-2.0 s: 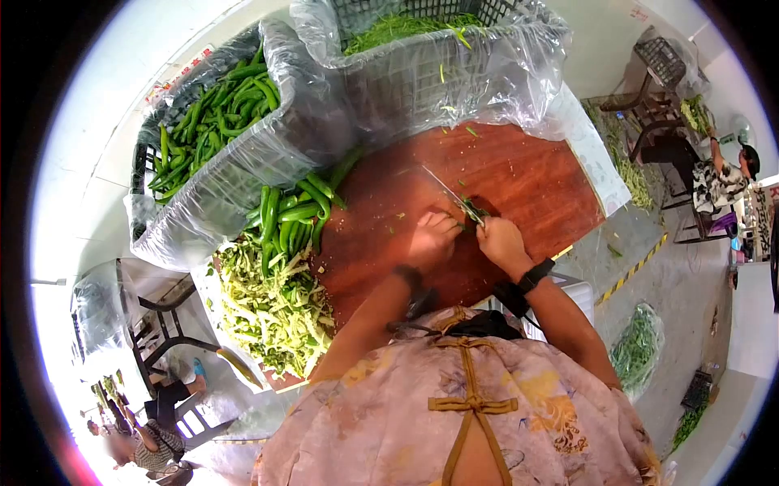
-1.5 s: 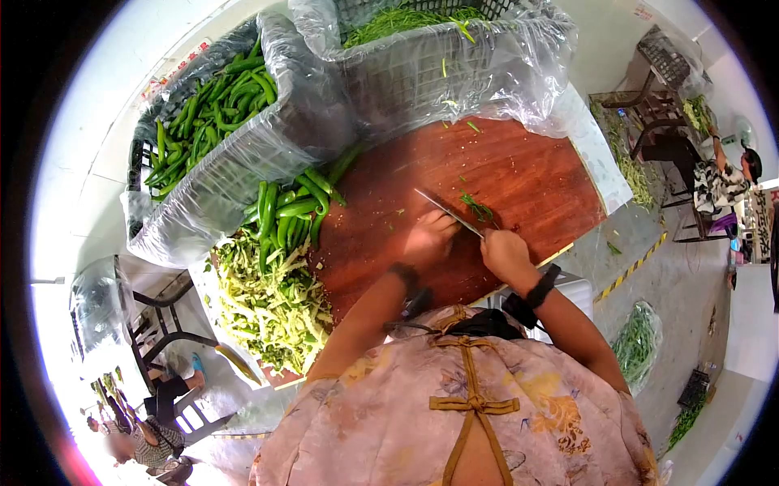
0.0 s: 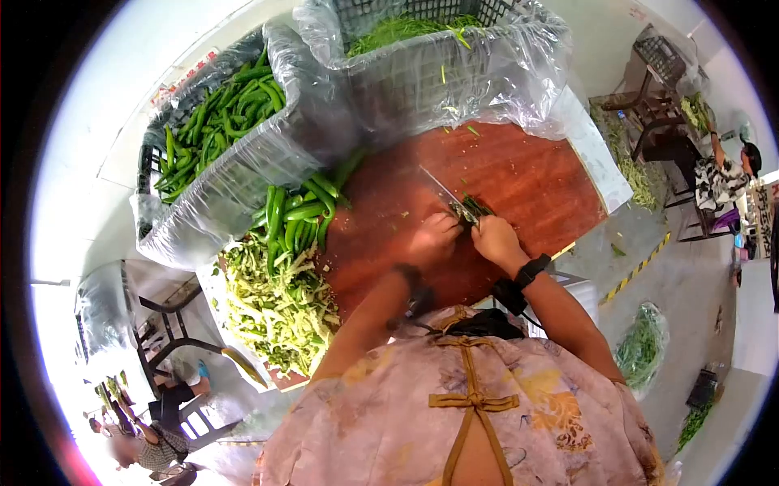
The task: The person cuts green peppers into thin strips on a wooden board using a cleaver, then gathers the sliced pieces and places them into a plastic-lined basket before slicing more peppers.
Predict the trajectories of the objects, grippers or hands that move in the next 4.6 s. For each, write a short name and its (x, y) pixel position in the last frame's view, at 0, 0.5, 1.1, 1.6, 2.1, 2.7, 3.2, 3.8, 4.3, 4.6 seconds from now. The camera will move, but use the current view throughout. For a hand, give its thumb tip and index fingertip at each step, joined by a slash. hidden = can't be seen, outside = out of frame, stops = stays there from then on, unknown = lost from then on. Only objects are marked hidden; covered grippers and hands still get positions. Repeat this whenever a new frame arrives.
steel cleaver: (453, 198) (462, 214) (460, 220) (463, 214) (446, 206) (461, 220) (448, 210) (459, 221) (480, 215) (497, 216)
sliced green pepper strips: (469, 209) (470, 214) (474, 214) (474, 213) (471, 211) (475, 213) (476, 214) (478, 213) (494, 198) (494, 198)
left hand: (448, 237)/(460, 224) (445, 235)/(453, 222) (443, 235)/(452, 220) (443, 237)/(452, 222) (445, 235)/(453, 223) (441, 230)/(449, 222) (439, 234)/(447, 221) (430, 231)/(433, 222) (341, 206)/(332, 186) (332, 207)/(328, 185)
right hand: (474, 225)/(481, 228) (485, 240)/(492, 242) (485, 245)/(492, 247) (486, 241)/(493, 244) (470, 231)/(479, 236) (485, 247)/(491, 248) (477, 236)/(483, 240) (483, 247)/(491, 248) (502, 246)/(508, 244) (515, 247)/(521, 243)

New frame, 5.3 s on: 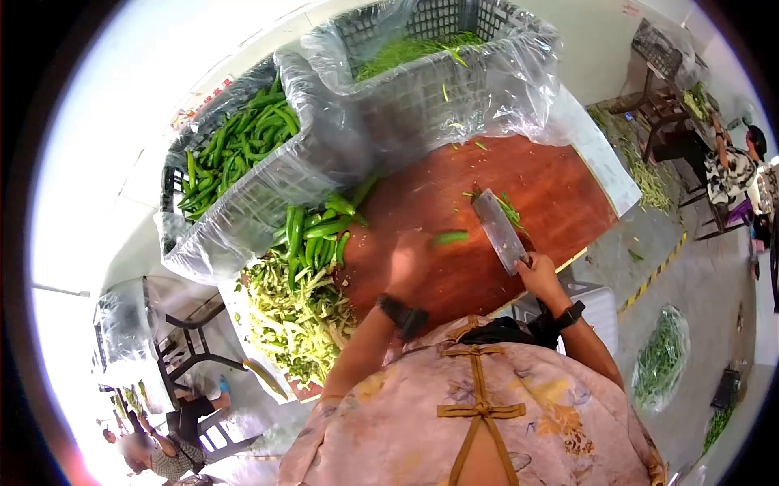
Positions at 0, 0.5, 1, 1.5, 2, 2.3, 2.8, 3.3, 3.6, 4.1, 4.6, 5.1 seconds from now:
steel cleaver: (500, 231) (511, 256) (507, 277) (505, 281) (500, 273) (498, 286) (497, 284) (496, 287) (491, 295) (483, 290) (485, 297) (477, 290)
green pepper, cut down to a half: (442, 238) (460, 244) (469, 263) (466, 262) (467, 263) (466, 266) (469, 268) (478, 274) (478, 277) (474, 278) (474, 284) (473, 273)
left hand: (424, 241)/(430, 231) (453, 255)/(457, 242) (470, 280)/(475, 257) (464, 277)/(474, 255) (465, 278)/(473, 256) (466, 284)/(474, 262) (447, 285)/(456, 266) (454, 288)/(460, 268) (452, 289)/(459, 268) (443, 285)/(447, 273) (450, 282)/(456, 274) (448, 281)/(451, 272)
right hand: (516, 259)/(521, 261) (519, 282)/(523, 294) (514, 299)/(517, 311) (511, 303)/(514, 314) (505, 295)/(510, 307) (503, 307)/(506, 320) (502, 305)/(503, 317) (502, 311)/(505, 322) (498, 317)/(503, 329) (491, 311)/(496, 324) (496, 320)/(505, 333) (486, 310)/(493, 324)

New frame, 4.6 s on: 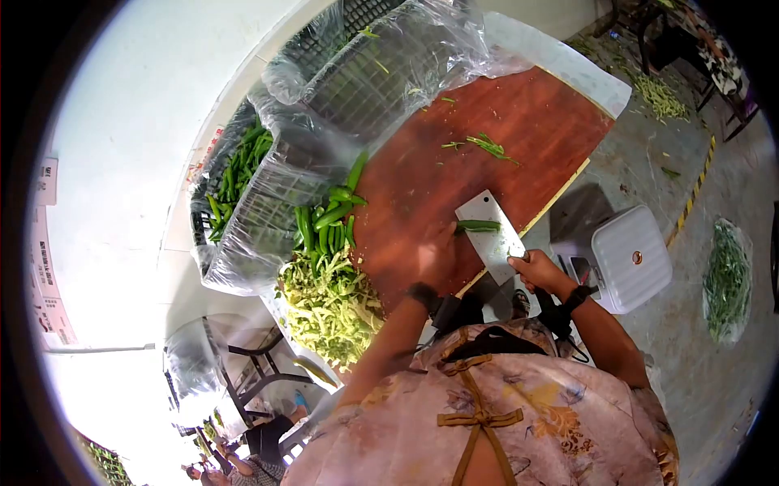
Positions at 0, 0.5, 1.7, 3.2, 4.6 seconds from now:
steel cleaver: (491, 237) (480, 232) (473, 222) (508, 246) (525, 238)
green pepper, cut down to a half: (473, 226) (471, 217) (438, 200) (412, 214) (412, 214)
green pepper half with curled tip: hidden hidden (447, 233) (476, 219) (473, 221)
left hand: (451, 231)/(454, 221) (450, 231)/(451, 222) (436, 220)/(431, 212) (473, 230)/(469, 227) (483, 252)/(481, 234)
right hand: (509, 258)/(523, 270) (496, 250)/(508, 264) (487, 242)/(496, 245) (539, 281)/(541, 257) (535, 279)/(537, 259)

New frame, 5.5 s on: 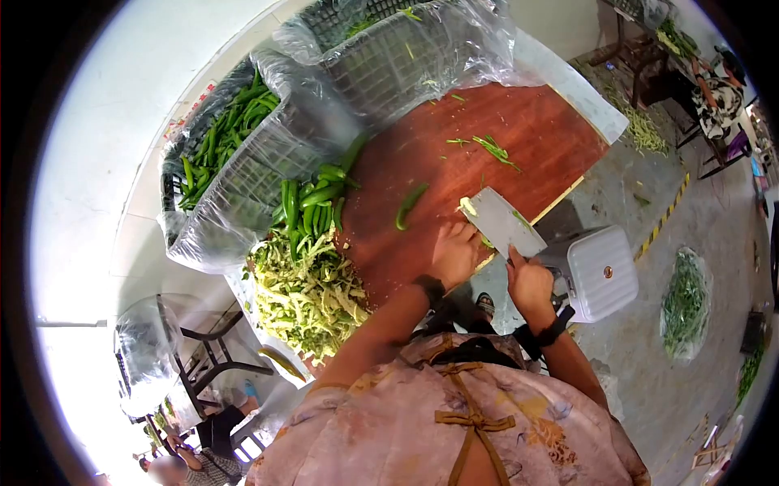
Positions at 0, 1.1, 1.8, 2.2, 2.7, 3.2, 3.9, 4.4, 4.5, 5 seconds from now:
steel cleaver: (504, 225) (517, 217) (528, 238) (514, 231) (505, 244) (504, 251) (505, 249) (498, 244) (495, 241) (487, 234)
green pepper, cut down to a half: (409, 204) (409, 204) (412, 199) (462, 211) (452, 233) (455, 225) (457, 220) (450, 221) stops
green pepper half with curled tip: (476, 222) (483, 207) (478, 188) stops
left hand: (484, 249)/(482, 236) (483, 234)/(482, 216) (413, 215)/(415, 206) (465, 229)/(464, 222) (452, 254)/(448, 240) (452, 257)/(453, 250) (457, 256)/(459, 243) (458, 252)/(458, 244) stops
right hand: (508, 265)/(511, 245) (528, 257)/(532, 236) (538, 277)/(541, 257) (526, 271)/(528, 250) (520, 285)/(520, 264) (517, 292)/(518, 272) (514, 283)/(517, 265) (507, 281)/(508, 262) (503, 278)/(505, 258) (495, 272)/(497, 253)

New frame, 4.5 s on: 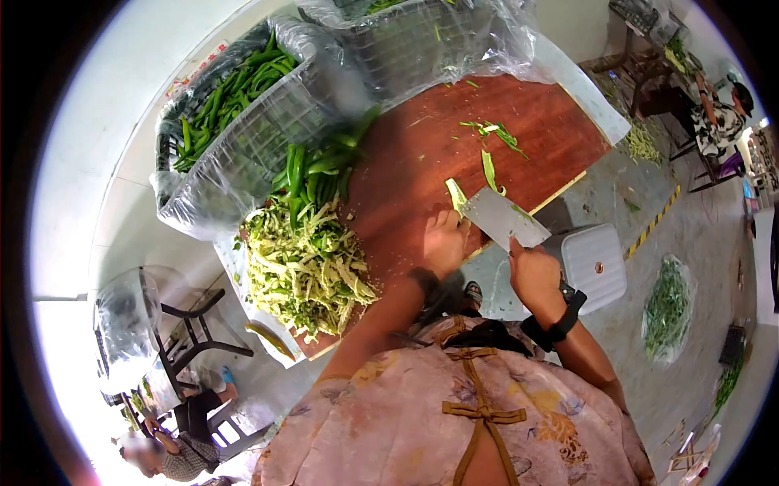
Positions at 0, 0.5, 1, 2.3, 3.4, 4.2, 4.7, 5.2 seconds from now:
steel cleaver: (505, 221) (497, 213) (480, 193) (489, 215) (478, 192) (476, 187) (465, 181) (444, 174)
green pepper, cut down to a half: (458, 198) (455, 199) (457, 206) (441, 195) (431, 191) (425, 188) stops
pale pepper pith strip: hidden hidden (446, 173) (427, 126) stops
left hand: (467, 230)/(467, 223) (467, 227)/(465, 223) (466, 227)/(466, 222) (442, 221)/(439, 214) (441, 208)/(439, 205) (441, 211)/(444, 205) (438, 207)/(440, 202) (436, 211)/(436, 203)
right hand: (511, 257)/(513, 239) (503, 251)/(506, 232) (486, 228)/(487, 210) (502, 254)/(502, 233) (495, 229)/(492, 211) (503, 225)/(490, 208) (494, 214)/(480, 197) (458, 204)/(457, 186)

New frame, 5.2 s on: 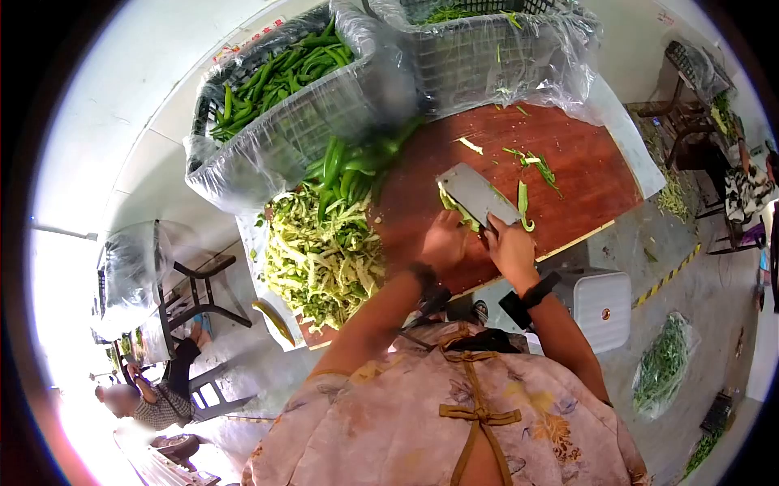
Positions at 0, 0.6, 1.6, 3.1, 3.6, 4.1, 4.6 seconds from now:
steel cleaver: (480, 198) (502, 237) (504, 237) (520, 267) (510, 271) (499, 281) (495, 285)
green pepper, cut down to a half: (456, 208) (456, 209) hidden (490, 157) stops
whole green pepper: hidden hidden hidden (464, 231) (458, 234) (466, 254) (462, 251)
left hand: (464, 232)/(465, 225) (448, 202)/(447, 187) (449, 199)/(453, 191) (465, 252)/(472, 235) (456, 250)/(469, 241) (461, 273)/(475, 255) (457, 273)/(471, 254)
right hand: (486, 231)/(490, 213) (513, 275)/(514, 255) (514, 277)/(513, 258) (538, 292)/(529, 305) (518, 297)/(512, 310) (503, 307)/(498, 322) (497, 313)/(492, 324)

